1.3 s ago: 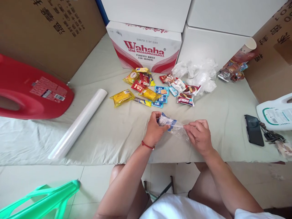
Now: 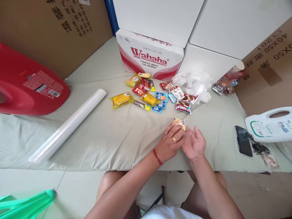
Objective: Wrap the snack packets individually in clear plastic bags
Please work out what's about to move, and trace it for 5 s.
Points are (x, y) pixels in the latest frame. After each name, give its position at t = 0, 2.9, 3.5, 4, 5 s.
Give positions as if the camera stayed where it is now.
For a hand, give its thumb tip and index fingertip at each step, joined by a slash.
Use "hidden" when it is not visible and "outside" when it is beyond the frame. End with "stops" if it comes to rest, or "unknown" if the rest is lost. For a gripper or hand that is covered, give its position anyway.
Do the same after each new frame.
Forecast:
blue and yellow snack bundle in clear wrap: (179, 124) (224, 86) (230, 93) stops
clear plastic wrap sheet: hidden hidden (181, 80) (181, 77) (169, 117)
crumpled clear plastic wad: hidden hidden hidden (188, 85) (186, 119)
left hand: (178, 141)/(188, 141) (167, 133)/(169, 134) (168, 133)/(172, 134) (166, 134)/(170, 135) (170, 118)/(166, 119)
right hand: (193, 126)/(182, 125) (213, 84)/(213, 89) (188, 72)/(187, 70) (189, 73)/(188, 74) (192, 122)/(194, 123)

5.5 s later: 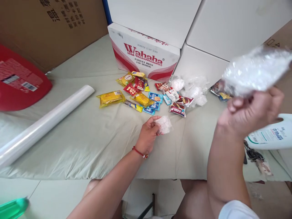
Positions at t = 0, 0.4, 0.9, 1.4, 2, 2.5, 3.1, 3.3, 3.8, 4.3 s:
clear plastic wrap sheet: (163, 125) (167, 129) (169, 130) (173, 128) (169, 128) (170, 129) (172, 132) stops
left hand: (163, 125)/(161, 118) (163, 127)/(161, 124) (167, 127)/(164, 125) (175, 129)/(170, 127) (162, 121)/(157, 125) (173, 127)/(168, 128) (172, 127)/(169, 130) (174, 129)/(171, 130) (163, 123)/(159, 123) (163, 123)/(160, 122)
right hand: (248, 86)/(252, 89) (191, 106)/(188, 109) (177, 130)/(174, 129) (177, 130)/(177, 129) (178, 134)/(181, 128) (172, 132)/(170, 132) (173, 133)/(175, 130) (175, 130)/(175, 131) (186, 123)/(188, 127) (181, 127)/(180, 129)

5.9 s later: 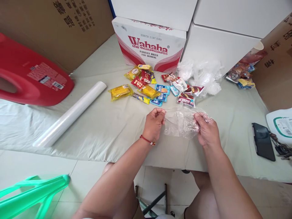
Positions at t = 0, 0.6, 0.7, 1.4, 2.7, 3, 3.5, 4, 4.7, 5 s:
clear plastic wrap sheet: (182, 123) (178, 120) (178, 121) (181, 116) (177, 118) (183, 121) (185, 123) (181, 126) (179, 120) (179, 117)
left hand: (167, 110)/(165, 113) (150, 104)/(148, 108) (149, 104)/(147, 108) (152, 101)/(148, 106) (157, 107)/(152, 109) (174, 115)/(174, 120) (175, 116)/(170, 119) (176, 116)/(171, 120) (161, 111)/(158, 114) (154, 109)/(151, 110)
right hand: (194, 113)/(194, 116) (204, 116)/(205, 119) (204, 117)/(205, 120) (209, 112)/(209, 113) (182, 118)/(186, 121) (186, 118)/(182, 121) (181, 123)/(177, 125) (181, 122)/(178, 128) (188, 117)/(184, 120) (201, 113)/(199, 116)

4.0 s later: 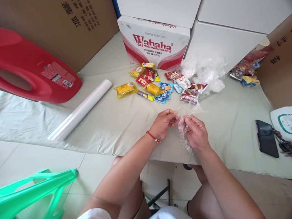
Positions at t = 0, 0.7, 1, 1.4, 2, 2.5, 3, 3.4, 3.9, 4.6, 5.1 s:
clear plastic wrap sheet: (185, 122) (183, 116) (183, 113) (180, 112) (186, 116) (175, 113) (176, 113) (177, 123) (181, 128) (186, 130) (178, 126)
left hand: (180, 112)/(175, 117) (166, 107)/(162, 111) (159, 105)/(156, 107) (155, 102)/(150, 100) (178, 116)/(176, 119) (151, 108)/(149, 112) (147, 112)/(145, 115) (155, 115)/(152, 117) (151, 116)/(149, 116) (168, 124)/(171, 121) (153, 106)/(150, 106)
right hand: (186, 118)/(182, 123) (192, 113)/(188, 116) (205, 109)/(202, 113) (205, 114)/(206, 116) (184, 117)/(184, 122) (193, 117)/(194, 119) (205, 118)/(205, 119) (190, 121)/(184, 121) (164, 140)/(155, 135) (163, 147)/(155, 141) (163, 147)/(154, 142)

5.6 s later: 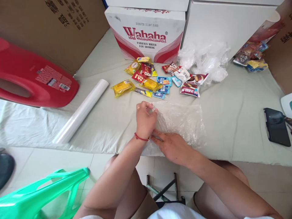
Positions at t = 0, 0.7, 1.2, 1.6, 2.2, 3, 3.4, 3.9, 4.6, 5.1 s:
clear plastic wrap sheet: (178, 123) (176, 123) (177, 126) (176, 128) (168, 129) (165, 128) (165, 129) (165, 131) (165, 133) (164, 134)
yellow cake packet: (151, 85) (151, 85) (151, 85) (151, 85) (151, 85) (152, 84) (162, 82) (161, 78) (162, 107) (169, 110)
blue cracker packet: (164, 89) (164, 89) (164, 89) (164, 89) (164, 89) (164, 89) (164, 89) (158, 89) (160, 119) (160, 119)
right hand: (162, 144)/(152, 139) (161, 145)/(148, 138) (157, 149)/(147, 140) (151, 160)/(144, 152) (174, 129)/(168, 121) (154, 86)/(155, 78) (166, 86)/(165, 77) (165, 85)/(162, 75) (163, 106)/(162, 108) (173, 113)/(170, 105)

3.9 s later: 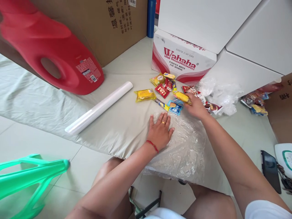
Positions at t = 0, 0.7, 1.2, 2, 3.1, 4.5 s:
clear plastic wrap sheet: (176, 148) (174, 150) (173, 150) (173, 149) (172, 147) (177, 137)
yellow cake packet: (182, 97) (179, 126) (188, 131) (178, 135) (176, 137) (173, 136)
blue cracker packet: (176, 106) (177, 137) (177, 137) (177, 137) (177, 137) (173, 144)
left hand: (174, 128)/(171, 116) (167, 126)/(170, 116) (166, 126)/(170, 117) (166, 126)/(170, 116) (167, 124)/(167, 116) (161, 125)/(160, 129)
right hand: (184, 104)/(183, 95) (182, 126)/(178, 125) (191, 135)/(189, 127) (178, 142)/(177, 128) (176, 165)/(176, 149) (181, 131)/(179, 135)

